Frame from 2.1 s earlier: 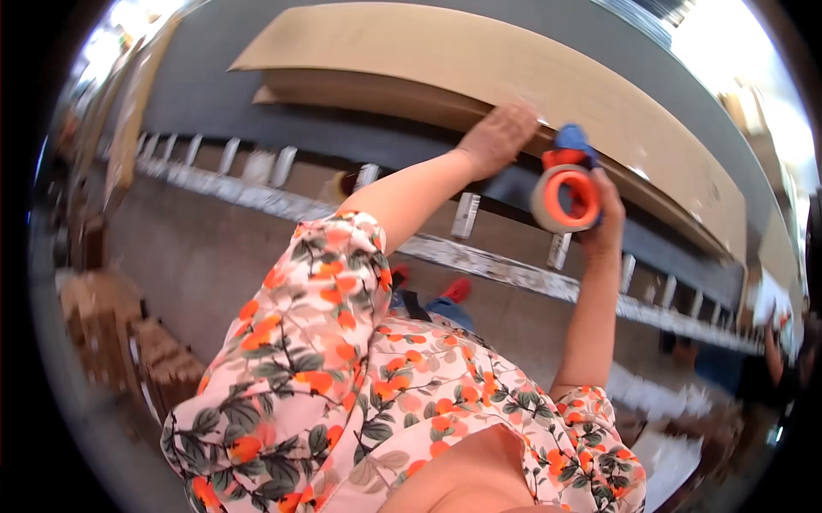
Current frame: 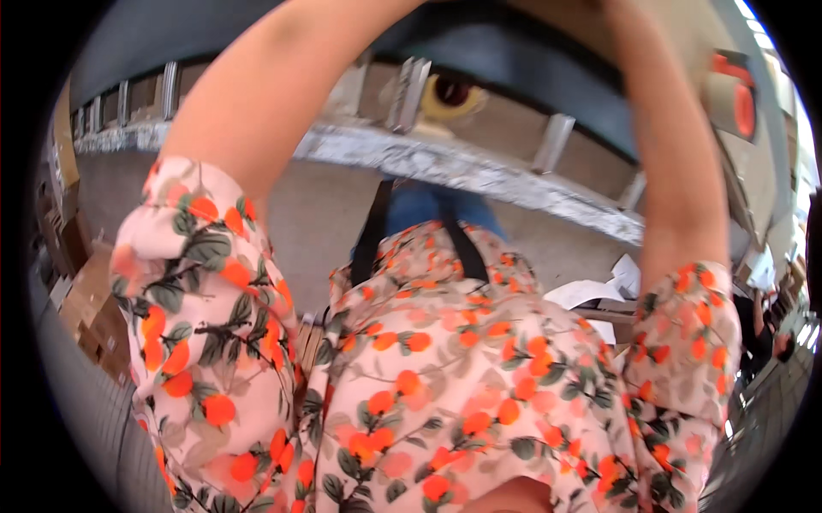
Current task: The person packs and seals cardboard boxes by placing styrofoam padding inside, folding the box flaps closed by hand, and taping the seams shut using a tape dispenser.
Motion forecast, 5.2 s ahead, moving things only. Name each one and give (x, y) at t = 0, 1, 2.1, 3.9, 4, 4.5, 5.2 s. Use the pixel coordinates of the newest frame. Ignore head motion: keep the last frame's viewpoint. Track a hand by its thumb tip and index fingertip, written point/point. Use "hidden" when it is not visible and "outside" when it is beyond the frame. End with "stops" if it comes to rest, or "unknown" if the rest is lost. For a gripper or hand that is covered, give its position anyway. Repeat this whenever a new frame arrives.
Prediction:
long cardboard box: (687, 45) outside (692, 11) outside outside outside outside
blue and orange tape dispenser: (730, 96) (637, 78) (596, 55) (308, 31) (311, 23) (261, 66) (492, 127)
left hand: outside outside outside outside outside outside outside/(444, 72)

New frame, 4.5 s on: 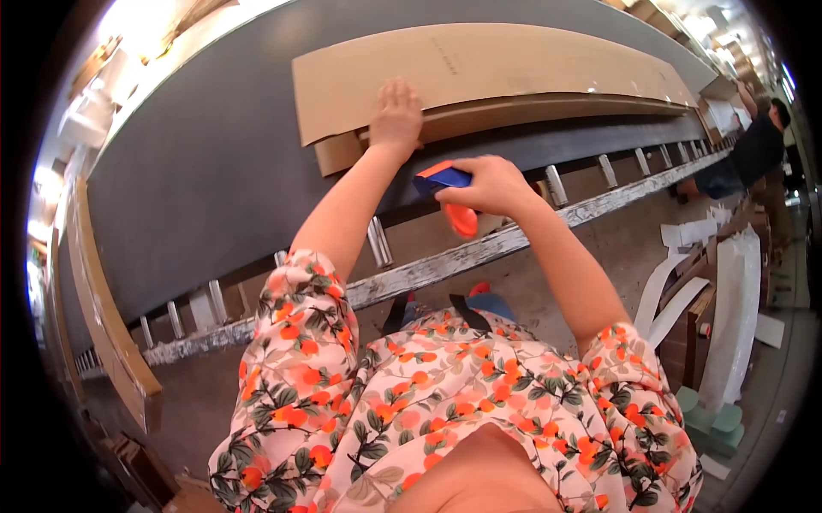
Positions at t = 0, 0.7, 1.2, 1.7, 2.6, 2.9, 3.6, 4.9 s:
long cardboard box: (546, 67) (567, 78) (567, 78) (485, 64) (495, 74) (410, 109) (439, 132) (412, 124)
blue and orange tape dispenser: (450, 195) (560, 178) (513, 159) (444, 112) (390, 153) (456, 148) (479, 178) (689, 155)
left hand: (416, 134)/(416, 88) (528, 144)/(550, 175) (479, 151)/(481, 165) (301, 152)/(297, 158) (298, 129)/(256, 164) (252, 183)/(238, 227) (347, 182)/(331, 214) (588, 120)/(584, 98)
right hand: (444, 198)/(456, 173) (599, 202)/(590, 152) (563, 176)/(537, 146) (479, 124)/(442, 101) (453, 141)/(419, 129) (499, 146)/(460, 128) (526, 168)/(501, 156) (684, 153)/(689, 142)

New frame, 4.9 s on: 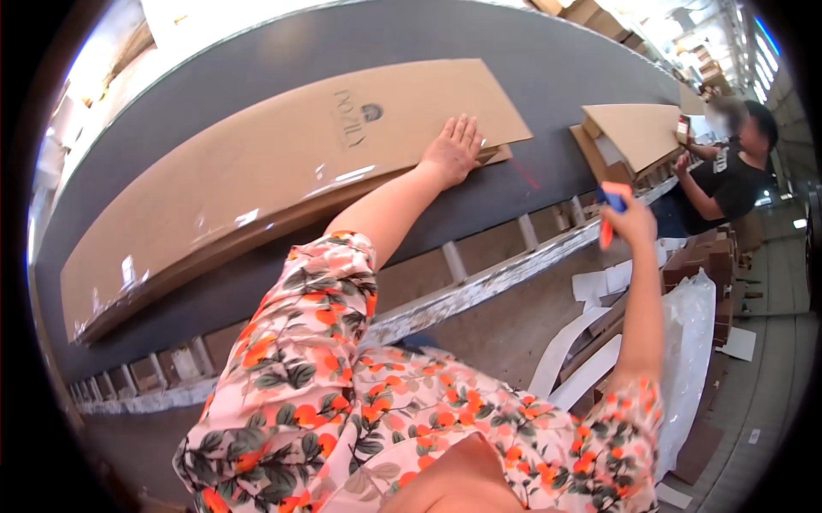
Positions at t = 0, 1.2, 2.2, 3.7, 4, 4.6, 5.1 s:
long cardboard box: (263, 167) (190, 194) (181, 330) (252, 443) (226, 438) (119, 390) (149, 414)
blue and orange tape dispenser: (613, 209) (232, 479) (232, 479) (232, 479) (232, 479) (193, 448) (277, 490)
left hand: (476, 160)/(477, 131) (222, 232)/(212, 250) (313, 395)/(313, 375) (281, 442)/(261, 435) (307, 441)/(263, 432) (322, 441)/(279, 426) (303, 453)/(267, 437)
right hand: (603, 212)/(614, 196) (408, 64)/(408, 66) (416, 279)/(413, 272) (355, 415)/(313, 431) (329, 418)/(300, 422) (186, 395)/(230, 393) (298, 441)/(302, 414)

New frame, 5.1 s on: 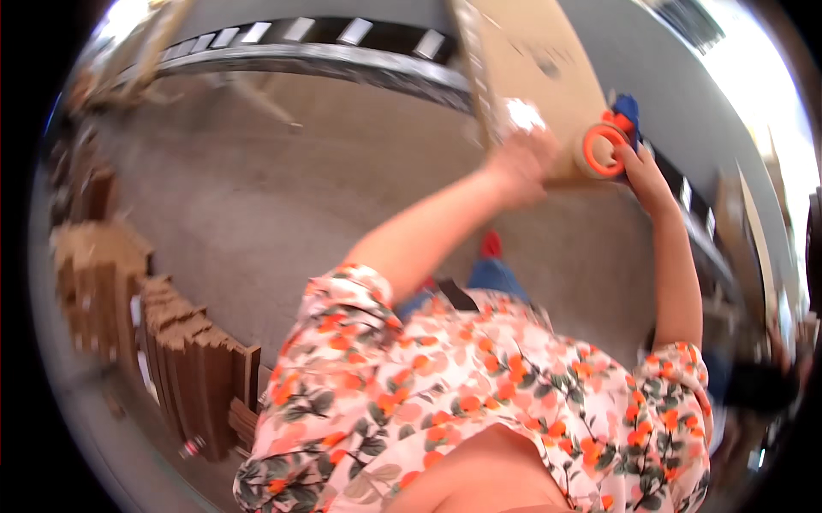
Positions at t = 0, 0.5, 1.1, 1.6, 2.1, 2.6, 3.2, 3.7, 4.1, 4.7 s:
long cardboard box: (514, 19) (542, 84) (539, 90) (539, 33) (583, 42) (630, 9) (657, 41) (672, 67) (663, 30) outside
blue and orange tape dispenser: (610, 141) (597, 141) (562, 229) (624, 190) (630, 263) (583, 234) (618, 286) (577, 213) (553, 303) (622, 232)
left hand: (542, 190)/(553, 142) (551, 188)/(556, 155) (540, 190)/(575, 162) (521, 200)/(544, 134) (588, 227)/(619, 180) (688, 189)/(694, 167) (594, 164)/(657, 187) (594, 222)/(613, 244) (600, 196)/(643, 189) (569, 175)/(578, 146)
right hand: (617, 151)/(612, 151) (588, 133)/(605, 130) (539, 229)/(552, 220) (627, 178)/(612, 180) (643, 269)/(630, 259) (568, 232)/(583, 222) (621, 291)/(618, 272) (579, 191)/(575, 174) (558, 313)/(555, 292) (633, 229)/(609, 205)

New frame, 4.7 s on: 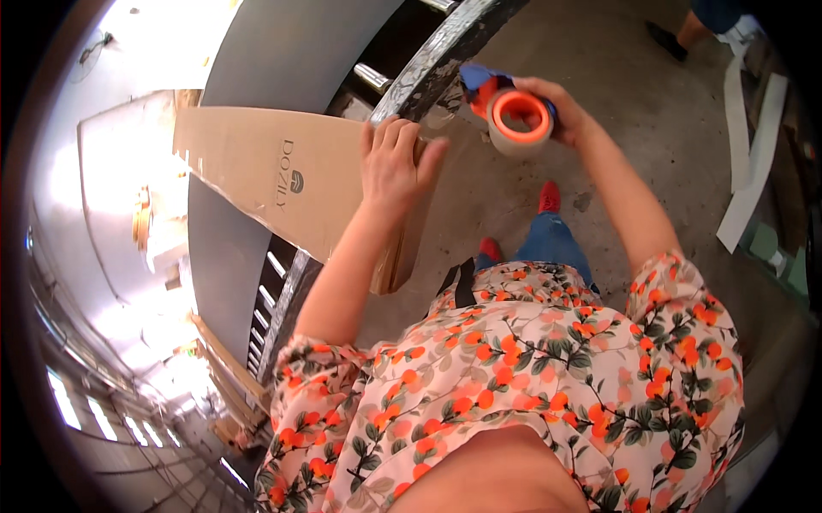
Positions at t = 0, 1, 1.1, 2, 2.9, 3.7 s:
long cardboard box: (238, 154) (249, 174) (257, 157) (257, 157) (280, 38) (308, 83)
blue and orange tape dispenser: (511, 112) (507, 237) (562, 198) (369, 11) outside outside
left hand: (442, 147)/(415, 124) (420, 152)/(389, 156) (488, 134)/(474, 113) (442, 190)/(449, 188) (322, 42)/(308, 47) (327, 143)/(296, 122)
right hand: (521, 80)/(493, 97) (534, 237)/(521, 211) (601, 180)/(595, 161) outside (586, 189)/(596, 98) outside

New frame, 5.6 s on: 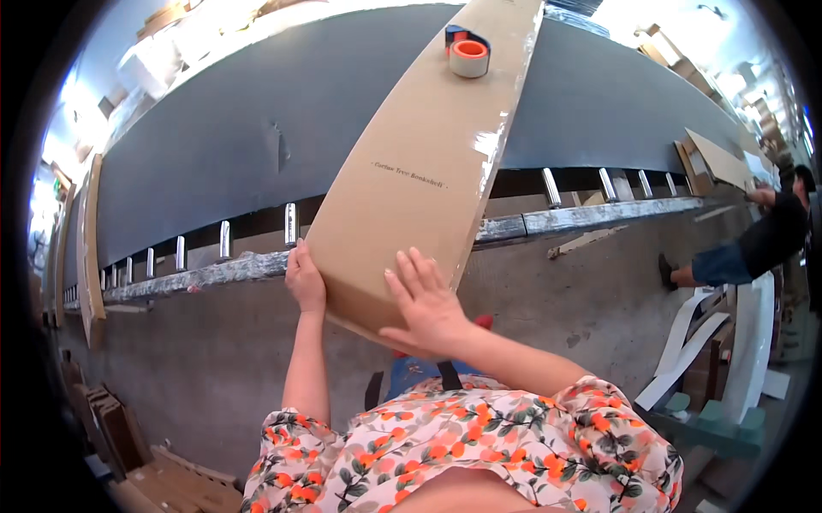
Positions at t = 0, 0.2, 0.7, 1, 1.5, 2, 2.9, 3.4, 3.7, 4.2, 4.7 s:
long cardboard box: (456, 103) (448, 82) (438, 88) (431, 154) (477, 137) (516, 105) (549, 86) (506, 131) (535, 205) (491, 187) (456, 105)
blue and orange tape dispenser: (466, 51) (466, 51) (466, 51) hidden hidden hidden (514, 12) (647, 255) (590, 424) (514, 410) (538, 371)
left hand: (299, 249)/(309, 252) (318, 240)/(325, 243) (430, 284)/(442, 229) (435, 270)/(437, 219) (482, 266)/(483, 219) (522, 298)/(537, 247) (523, 301)/(544, 279) (530, 333)/(560, 296) (530, 337)/(561, 298) (502, 305)/(519, 260) (442, 280)/(426, 215)
right hand: (404, 311)/(400, 266) (431, 294)/(410, 244) (497, 277)/(470, 240) (485, 315)/(464, 303) (530, 281)/(534, 269) (636, 212)/(616, 198) (539, 7)/(536, 1) (654, 257)/(645, 244) (611, 411)/(611, 375) (509, 381)/(538, 358) (549, 339)/(546, 328)

